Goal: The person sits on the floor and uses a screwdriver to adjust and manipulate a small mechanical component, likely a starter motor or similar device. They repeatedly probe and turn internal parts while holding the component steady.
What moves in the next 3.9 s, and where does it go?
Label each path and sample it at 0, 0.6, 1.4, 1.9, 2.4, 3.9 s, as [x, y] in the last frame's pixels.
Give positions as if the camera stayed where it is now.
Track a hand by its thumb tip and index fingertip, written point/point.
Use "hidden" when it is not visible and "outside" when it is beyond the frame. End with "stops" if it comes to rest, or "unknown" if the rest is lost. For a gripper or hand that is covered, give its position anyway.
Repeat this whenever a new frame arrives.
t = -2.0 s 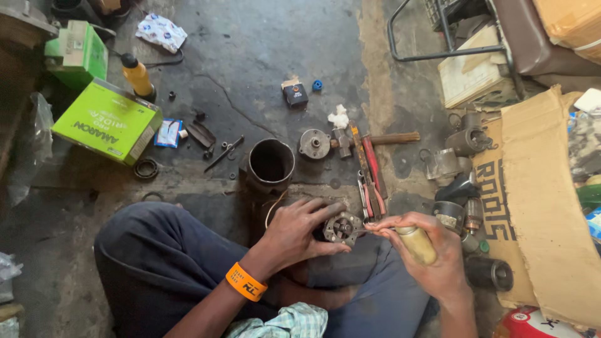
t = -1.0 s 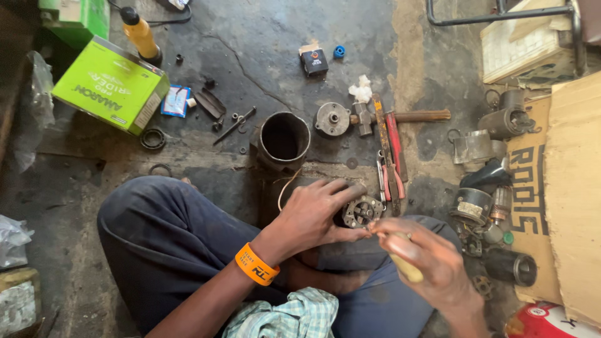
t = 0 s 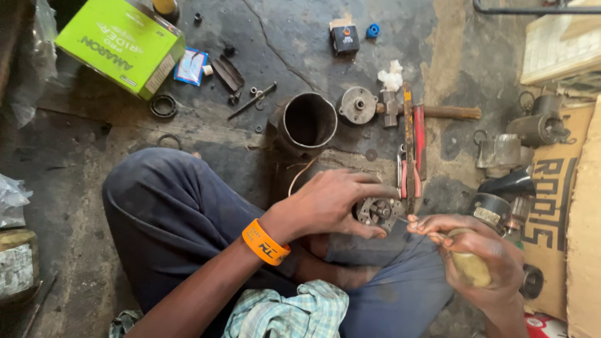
screwdriver with pale yellow handle: [464, 255] [451, 252] [439, 258] [440, 253] [461, 259] [467, 250]
starter motor assembly with brush holder plate: [376, 212] [376, 214] [380, 219] [373, 218] [380, 226] [378, 213]
left hand: [383, 241]/[398, 194] [380, 245]/[394, 193] [384, 250]/[398, 197] [376, 244]/[405, 201] [379, 253]/[407, 208] [380, 243]/[404, 195]
right hand: [433, 243]/[453, 235] [421, 245]/[438, 236] [426, 256]/[419, 230] [413, 243]/[421, 227] [426, 246]/[450, 224] [432, 244]/[448, 226]

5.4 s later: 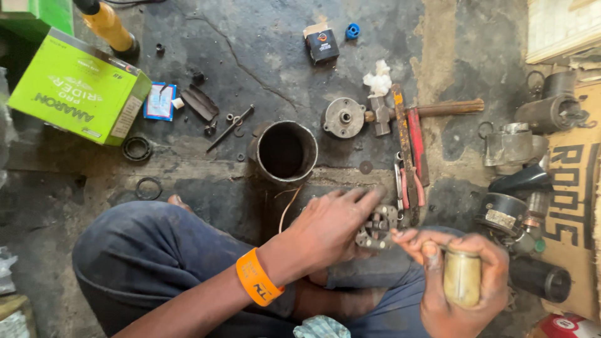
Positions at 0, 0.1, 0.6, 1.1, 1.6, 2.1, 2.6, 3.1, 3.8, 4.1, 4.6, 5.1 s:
screwdriver with pale yellow handle: [460, 270] [462, 268] [465, 274] [465, 278] [489, 297] [465, 276] [425, 203] [420, 208] [436, 227] [425, 229] [549, 268] [496, 279]
starter motor assembly with brush holder plate: [376, 227] [375, 225] [375, 230] [382, 241] [390, 244] [382, 247] [373, 206] [375, 209] [381, 216] [376, 216] [379, 225] [373, 227]
left hand: [367, 259]/[375, 194] [361, 256]/[378, 190] [349, 246]/[378, 198] [367, 269]/[393, 216] [374, 272]/[404, 215] [379, 262]/[408, 227] [386, 229]/[387, 179] [388, 224]/[390, 178] [373, 222]/[402, 192] [381, 229]/[393, 194] [379, 250]/[397, 204] [385, 259]/[388, 211]
right hand: [429, 244]/[456, 240] [432, 242]/[459, 235] [433, 248]/[460, 243] [428, 254]/[447, 245] [451, 263]/[478, 258] [431, 250]/[450, 239] [403, 193]/[410, 178] [404, 204]/[402, 182] [417, 214]/[419, 200] [407, 219]/[407, 204] [502, 235]/[537, 231] [451, 246]/[475, 238]

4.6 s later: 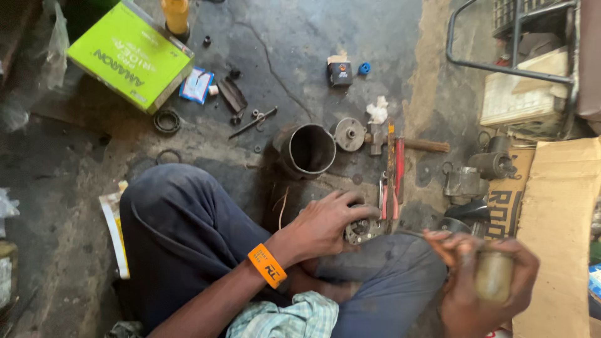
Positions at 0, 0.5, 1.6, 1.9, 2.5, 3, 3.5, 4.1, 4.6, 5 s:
screwdriver with pale yellow handle: [488, 269] [450, 278] [406, 261] [415, 246] [411, 251] [404, 258] [409, 259] [436, 249] [437, 232] [432, 243]
starter motor assembly with brush holder plate: [361, 230] [356, 231] [356, 232] [349, 224] [358, 219] [364, 223] [367, 226] [375, 231] stops
left hand: [358, 252]/[378, 214] [363, 259]/[369, 219] [362, 252]/[376, 221] [356, 248]/[372, 218] [357, 241]/[378, 216] [365, 247]/[382, 219] [368, 249]/[386, 224] [378, 252]/[393, 221] [378, 251]/[394, 224] [372, 254]/[392, 227]
right hand: [458, 243]/[483, 241] [419, 251]/[438, 244] [387, 245]/[396, 234] [400, 233]/[409, 224] [386, 232]/[405, 226] [389, 253]/[395, 237] [393, 257]/[400, 242] [418, 247]/[430, 225] [439, 237]/[422, 224] [432, 256]/[418, 243]

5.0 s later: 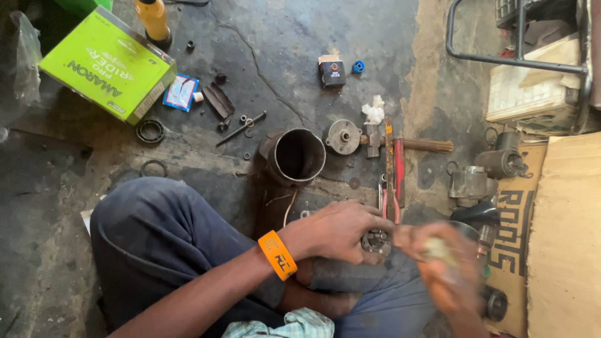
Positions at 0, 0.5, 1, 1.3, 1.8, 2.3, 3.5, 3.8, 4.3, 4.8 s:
screwdriver with pale yellow handle: [435, 251] [442, 248] [429, 248] [466, 262] [432, 247] [422, 250] [452, 256] [467, 275] [446, 259] [429, 250]
starter motor assembly with brush holder plate: [375, 241] [374, 236] [369, 236] [365, 232] [367, 233] stops
left hand: [373, 263]/[393, 232] [375, 260]/[391, 227] [370, 259]/[389, 234] [369, 255]/[388, 224] [369, 258]/[387, 221] [370, 262]/[391, 228] [371, 258]/[396, 224] [369, 258]/[390, 227] stops
right hand: [436, 265]/[420, 250] [445, 260]/[425, 246] [411, 251]/[417, 232] [472, 281]/[452, 260] [436, 261]/[414, 244] [418, 264]/[402, 247] [443, 267]/[437, 250] [458, 281]/[445, 259] [454, 275]/[441, 250] [429, 263]/[411, 244]

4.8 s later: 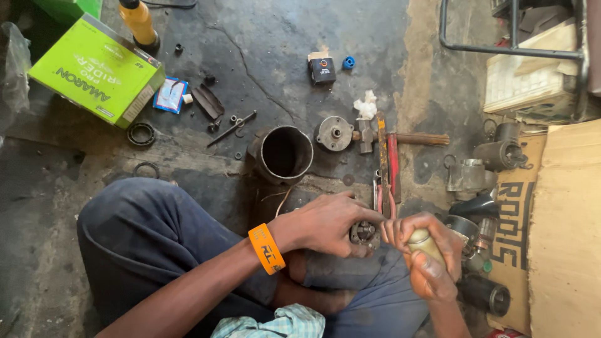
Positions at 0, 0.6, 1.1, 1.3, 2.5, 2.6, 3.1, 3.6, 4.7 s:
screwdriver with pale yellow handle: [423, 244] [445, 255] [440, 267] [438, 267] [436, 269] [437, 267] [459, 258] [435, 269] [424, 233]
starter motor assembly with brush holder plate: [364, 234] [364, 232] [368, 233] [369, 236] [368, 241] [369, 242] [364, 246] [367, 243] [370, 224]
left hand: [363, 258]/[384, 225] [365, 258]/[388, 222] [367, 261]/[390, 224] [369, 262]/[389, 224] [367, 267]/[388, 229] [368, 268]/[389, 230] [362, 270]/[380, 241] [368, 267]/[390, 230] [368, 245]/[388, 213]
right hand: [422, 258]/[406, 239] [445, 265]/[426, 248] [444, 279]/[431, 250] [440, 279]/[427, 254] [435, 282]/[425, 260] [435, 281]/[424, 257] [466, 267]/[448, 245] [436, 283]/[421, 262] [421, 243]/[413, 222]

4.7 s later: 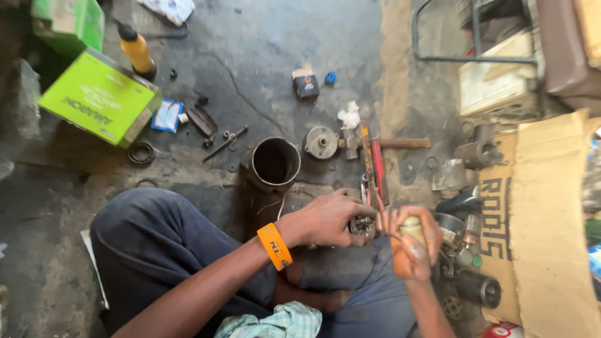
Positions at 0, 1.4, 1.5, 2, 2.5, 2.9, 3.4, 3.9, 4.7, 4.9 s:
screwdriver with pale yellow handle: [410, 230] [398, 223] [388, 220] [349, 201] [380, 220] [411, 239] [383, 239] [386, 239] [394, 256] [386, 258]
starter motor assembly with brush holder plate: [362, 226] [329, 211] [329, 211] [322, 220] [326, 226] [333, 222] [337, 221] [348, 223] [349, 236] [347, 238]
left hand: [361, 246]/[378, 215] [347, 233]/[363, 193] [347, 232]/[362, 195] [342, 247]/[344, 195] [343, 252]/[345, 203] [348, 249]/[346, 204] [354, 247]/[353, 201] [359, 251]/[375, 199] [355, 258]/[367, 234] [354, 260]/[365, 226]
right hand: [408, 240]/[400, 221] [401, 219]/[389, 206] [387, 216]/[376, 203] [341, 185]/[340, 187] [341, 192]/[339, 190] [392, 232]/[393, 225] [365, 233]/[369, 231] [368, 235]/[374, 233] [378, 250]/[382, 249] [376, 251]/[378, 249]

